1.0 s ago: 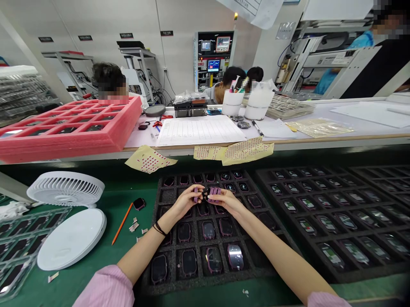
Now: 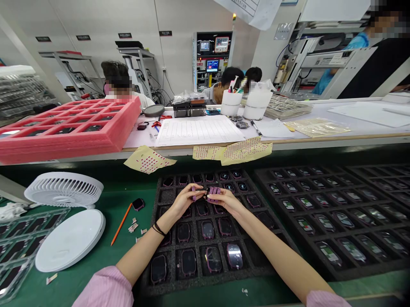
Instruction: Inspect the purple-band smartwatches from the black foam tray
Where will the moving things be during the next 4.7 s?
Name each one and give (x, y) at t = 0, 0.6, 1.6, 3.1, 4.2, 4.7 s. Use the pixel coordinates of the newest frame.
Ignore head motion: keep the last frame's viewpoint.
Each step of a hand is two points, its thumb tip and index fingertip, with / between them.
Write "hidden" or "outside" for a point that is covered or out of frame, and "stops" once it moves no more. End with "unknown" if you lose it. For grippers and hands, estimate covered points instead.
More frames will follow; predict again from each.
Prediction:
purple smartwatch stack: (213, 193) (208, 193) (203, 198) hidden hidden hidden
purple smartwatch: (198, 192) (171, 190) (195, 199) hidden hidden hidden
purple smartwatch stack: hidden hidden hidden hidden (167, 209) (186, 210)
left hand: (200, 192)/(199, 189) (176, 193)/(179, 186) (203, 208)/(209, 189) (190, 197)/(192, 192) (171, 216)/(173, 205) (186, 219)/(190, 206)
right hand: (208, 197)/(209, 191) (203, 198)/(204, 191) (200, 200)/(201, 195) (197, 204)/(193, 193) (184, 219)/(181, 204) (212, 187)/(208, 175)

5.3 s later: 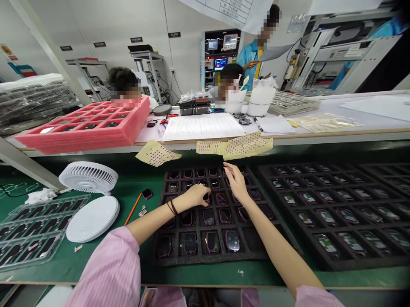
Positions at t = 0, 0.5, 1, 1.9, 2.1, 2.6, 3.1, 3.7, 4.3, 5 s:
purple smartwatch stack: (207, 197) (224, 198) (219, 195) (207, 186) (206, 190) (202, 198) (202, 199) (202, 201) (201, 205) (194, 215)
left hand: (206, 205)/(209, 198) (222, 205)/(224, 197) (218, 200)/(221, 192) (204, 193)/(208, 183) (203, 203)/(208, 190) (142, 214)/(144, 213) (145, 207)/(145, 211) (186, 213)/(191, 213) (191, 214)/(192, 217) (178, 214)/(173, 208)
right hand: (227, 170)/(223, 165) (226, 171)/(222, 166) (223, 173)/(218, 172) (201, 191)/(200, 180) (197, 195)/(196, 187) (202, 191)/(196, 189) (202, 191)/(195, 190) (201, 192)/(191, 195) (198, 196)/(190, 201) (190, 208)/(183, 203)

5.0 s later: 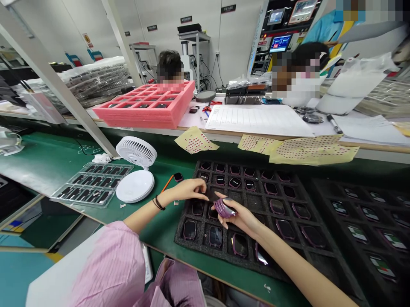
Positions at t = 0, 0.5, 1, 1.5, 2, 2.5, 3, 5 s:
purple smartwatch stack: (224, 208) (229, 203) (237, 196) (240, 196) (243, 196) (244, 196) (234, 199) (237, 197)
left hand: (208, 202)/(203, 194) (180, 200)/(178, 202) (224, 196)/(224, 190) (235, 193)/(228, 191) (238, 193)/(232, 192) (237, 222)/(237, 190) (177, 203)/(176, 200) (232, 199)/(232, 197)
right hand: (222, 200)/(213, 193) (229, 194)/(219, 187) (240, 190)/(233, 176) (243, 190)/(242, 174) (244, 190)/(243, 175) (247, 190)/(245, 177) (237, 191)/(234, 179) (238, 193)/(241, 179)

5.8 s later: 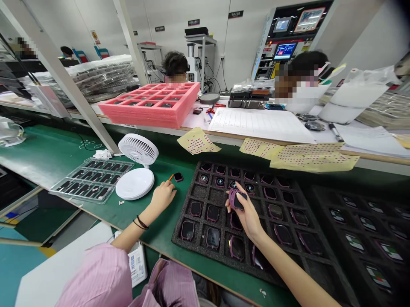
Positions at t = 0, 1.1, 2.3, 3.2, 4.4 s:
purple smartwatch stack: (236, 200) (231, 208) (242, 194) (244, 199) (245, 189)
left hand: (176, 190)/(176, 190) (222, 209)/(229, 212) (241, 210)/(248, 185) (248, 209)/(254, 191) (236, 181)/(239, 175)
right hand: (238, 193)/(236, 182) (228, 198)/(223, 205) (237, 192)/(236, 179) (243, 201)/(239, 193) (246, 188)/(245, 184)

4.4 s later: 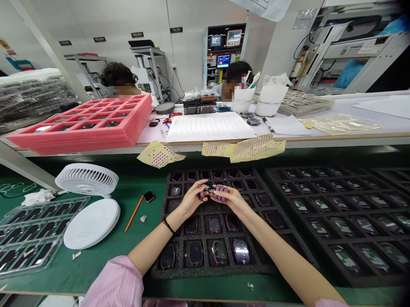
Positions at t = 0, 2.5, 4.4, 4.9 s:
purple smartwatch stack: (215, 193) (223, 182) hidden hidden

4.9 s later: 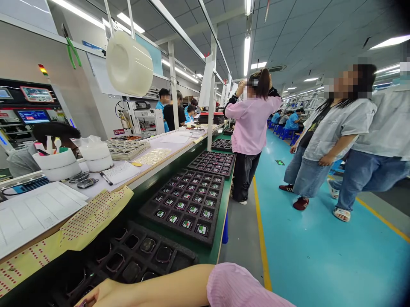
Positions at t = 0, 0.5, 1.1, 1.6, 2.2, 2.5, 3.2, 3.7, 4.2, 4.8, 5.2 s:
purple smartwatch pair: hidden hidden (141, 271) (141, 271) (141, 271) (144, 267) (126, 297) (124, 303) outside hidden hidden

